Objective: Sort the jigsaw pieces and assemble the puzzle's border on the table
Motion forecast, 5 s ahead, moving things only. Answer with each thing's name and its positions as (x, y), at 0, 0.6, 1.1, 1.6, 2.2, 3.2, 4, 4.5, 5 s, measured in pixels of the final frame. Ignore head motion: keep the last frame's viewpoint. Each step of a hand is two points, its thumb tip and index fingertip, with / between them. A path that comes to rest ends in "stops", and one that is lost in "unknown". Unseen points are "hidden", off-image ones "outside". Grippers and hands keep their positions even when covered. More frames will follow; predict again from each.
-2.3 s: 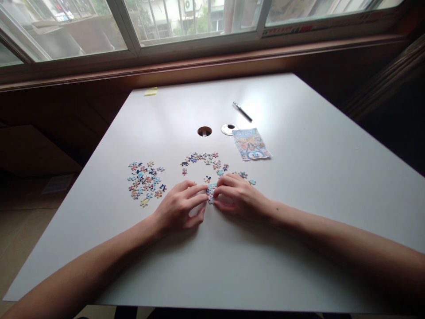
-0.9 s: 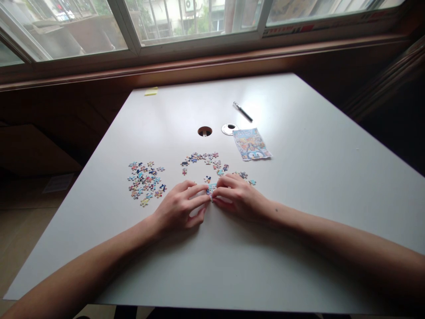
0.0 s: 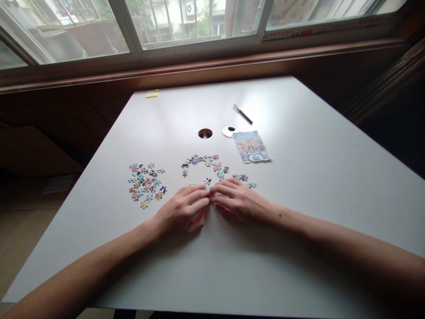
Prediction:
left hand: (202, 211)/(213, 204) (203, 213)/(215, 207) (203, 214)/(213, 208) (203, 214)/(212, 210) (202, 213)/(212, 209) (202, 210)/(211, 201) (202, 209)/(212, 200) (202, 209)/(210, 198) (190, 189)/(193, 183)
right hand: (218, 204)/(211, 204) (218, 205)/(210, 203) (218, 205)/(211, 203) (218, 205)/(212, 203) (218, 205)/(212, 203) (219, 205)/(210, 202) (219, 204)/(210, 203) (228, 187)/(222, 186) (248, 184)/(245, 185)

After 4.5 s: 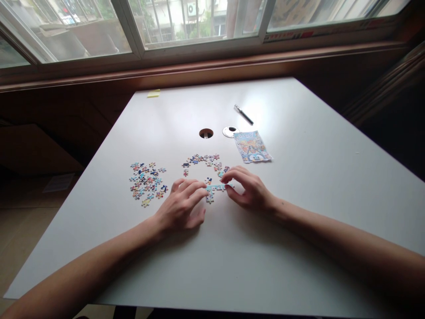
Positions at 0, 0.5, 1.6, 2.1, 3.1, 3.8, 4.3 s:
greenish multicolored jigsaw piece: hidden (194, 185) (208, 202) (210, 205) stops
left hand: (203, 208)/(210, 197) (191, 188)/(194, 182) (204, 205)/(208, 206) (207, 207)/(209, 206) (205, 207)/(208, 205) (206, 206)/(209, 207) (205, 207)/(210, 209)
right hand: (229, 186)/(223, 185) (248, 183)/(245, 184) (246, 193)/(243, 196) (219, 206)/(216, 207) (219, 204)/(219, 207) (219, 203)/(220, 208) (221, 206)/(215, 208)

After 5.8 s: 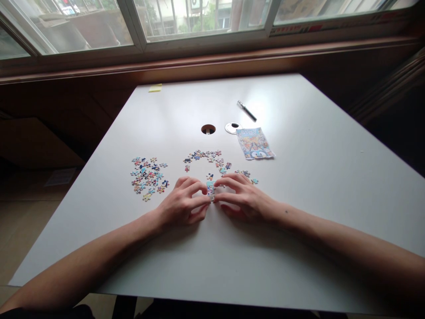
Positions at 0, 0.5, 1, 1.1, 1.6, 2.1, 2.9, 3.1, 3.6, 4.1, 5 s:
black and white patterned jigsaw piece: (238, 172) (238, 172) (238, 172) (238, 172) (238, 172) (238, 172) (238, 172) (238, 172) (238, 172) (243, 167) (218, 206)
left hand: (206, 204)/(211, 203) (206, 205)/(210, 205) (204, 204)/(208, 205) (199, 202)/(200, 205) (189, 211)/(188, 209) (190, 211)/(189, 209) (191, 212)/(190, 209) (190, 211)/(189, 208) (191, 211)/(189, 208) (191, 211)/(190, 207) (202, 204)/(209, 201)
right hand: (223, 204)/(214, 200) (224, 205)/(214, 201) (226, 198)/(221, 195) (236, 183)/(236, 182) (262, 154)/(266, 152) (262, 153)/(268, 152) (261, 155)/(266, 153) (261, 155)/(265, 154) (247, 172)/(239, 168) (247, 169)/(244, 165) (224, 205)/(220, 209)

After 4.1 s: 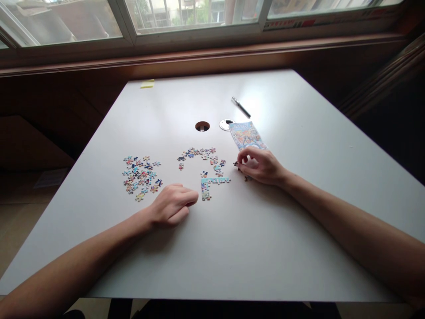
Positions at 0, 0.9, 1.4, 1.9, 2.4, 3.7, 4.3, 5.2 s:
black and white patterned jigsaw piece: (236, 164) (212, 204) (207, 201) stops
left hand: (184, 210)/(184, 206) (196, 202)/(203, 199) (198, 203)/(207, 200) (198, 202)/(206, 201) (198, 202)/(207, 201) (198, 203)/(205, 201) (198, 203)/(206, 201) (197, 206)/(203, 208)
right hand: (241, 166)/(237, 162) (218, 203)/(213, 207) (217, 206)/(208, 206) (217, 206)/(208, 207) (217, 205)/(209, 205) (220, 205)/(206, 203) (222, 206)/(215, 207) (250, 175)/(252, 174)

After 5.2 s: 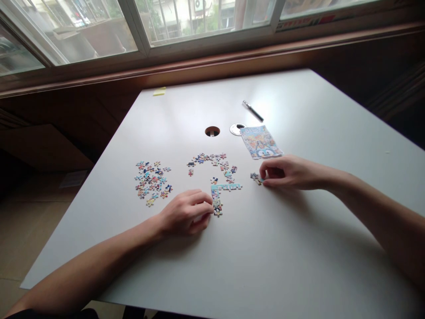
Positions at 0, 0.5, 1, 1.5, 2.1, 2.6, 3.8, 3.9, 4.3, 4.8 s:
red patterned jigsaw piece: (191, 172) (191, 172) (193, 183) (203, 191) (223, 208) (221, 221) (221, 219) stops
turquoise jigsaw piece: (260, 182) (253, 169) stops
blue and brown jigsaw piece: (254, 176) (247, 164) stops
left hand: (207, 215)/(213, 217) (194, 191)/(200, 183) (194, 188)/(200, 182) (201, 192)/(203, 192) (221, 210)/(224, 208) (212, 212)/(218, 209) (217, 219)/(218, 211) (217, 220)/(218, 211) (217, 219)/(218, 211) (214, 212)/(218, 203)
right hand: (264, 183)/(266, 182) (258, 172)/(261, 166) (260, 173)/(268, 168) (258, 176)/(260, 176) (234, 210)/(230, 213) (227, 219)/(226, 223) (228, 217)/(231, 223) (228, 218)/(230, 223) (229, 219)/(226, 225) (230, 221)/(223, 221)

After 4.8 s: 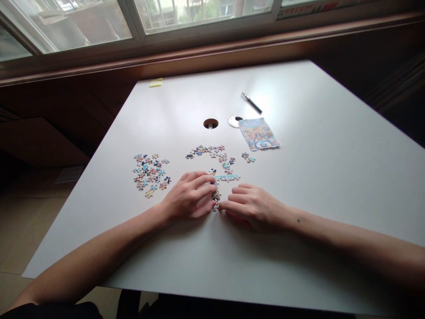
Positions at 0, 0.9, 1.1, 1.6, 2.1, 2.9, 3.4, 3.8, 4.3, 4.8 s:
assembled light blue puzzle border section: (218, 178) (218, 178) (218, 178) (219, 176) (218, 173) stops
pale multicolored jigsaw piece: (214, 188) (214, 188) (214, 188) (214, 188) (214, 184) (214, 180) stops
greenish multicolored jigsaw piece: (216, 194) (216, 194) (216, 194) (215, 193) (214, 189) (213, 185) stops
black and white patterned jigsaw piece: (216, 201) (216, 201) (216, 201) (216, 199) (214, 194) (213, 190) stops
red patterned jigsaw piece: (216, 208) (217, 205) (217, 205) (218, 206) (217, 201) (216, 196) stops
navy and cream jigsaw piece: (212, 171) (206, 164) (205, 162) stops
left hand: (213, 202)/(217, 193) (210, 192)/(213, 174) (209, 192)/(214, 175) (213, 199)/(219, 181) (215, 200)/(218, 179) (213, 194)/(217, 175) (213, 195)/(217, 175) (213, 196)/(217, 176) (213, 196)/(218, 175) (210, 191)/(217, 175)
right hand: (229, 210)/(221, 210) (240, 172)/(232, 165) (241, 173)/(232, 162) (241, 173)/(234, 166) (238, 179)/(232, 175) (239, 178)/(229, 173) stops

